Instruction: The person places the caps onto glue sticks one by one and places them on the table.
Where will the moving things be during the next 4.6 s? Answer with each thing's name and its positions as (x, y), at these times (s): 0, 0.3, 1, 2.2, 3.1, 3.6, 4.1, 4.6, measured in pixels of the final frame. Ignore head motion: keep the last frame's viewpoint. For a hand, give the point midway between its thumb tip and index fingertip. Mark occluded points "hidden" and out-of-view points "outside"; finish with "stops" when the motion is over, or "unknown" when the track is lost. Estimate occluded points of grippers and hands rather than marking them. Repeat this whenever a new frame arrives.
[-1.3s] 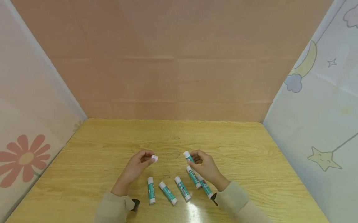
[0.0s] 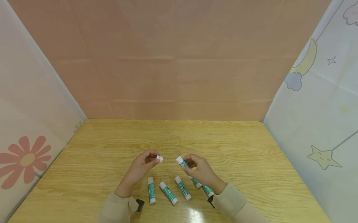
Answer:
white glue stick cap: (159, 159) (161, 160) (164, 161) (168, 163) (169, 166) (171, 168) (172, 170) (173, 171)
green and white glue stick: (184, 165) (183, 166) (181, 168) (179, 171) (178, 174) (178, 175) stops
left hand: (161, 159) (163, 160) (166, 161) (170, 163) (172, 167) (174, 170) (175, 171) (177, 172)
right hand: (184, 167) (183, 168) (181, 170) (178, 173) (178, 176) (176, 178) stops

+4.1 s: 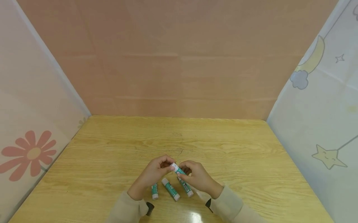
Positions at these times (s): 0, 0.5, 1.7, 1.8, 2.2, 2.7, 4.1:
white glue stick cap: (175, 167) (175, 168) (190, 164) (191, 164) (196, 163) (201, 162) (210, 168)
green and white glue stick: (181, 173) (182, 174) (195, 171) (196, 171) (201, 169) (206, 168) (215, 174)
left hand: (177, 168) (179, 169) (176, 170) (176, 170) (175, 170) (173, 169) (168, 167)
right hand: (179, 175) (181, 176) (195, 173) (196, 173) (201, 171) (207, 170) (217, 176)

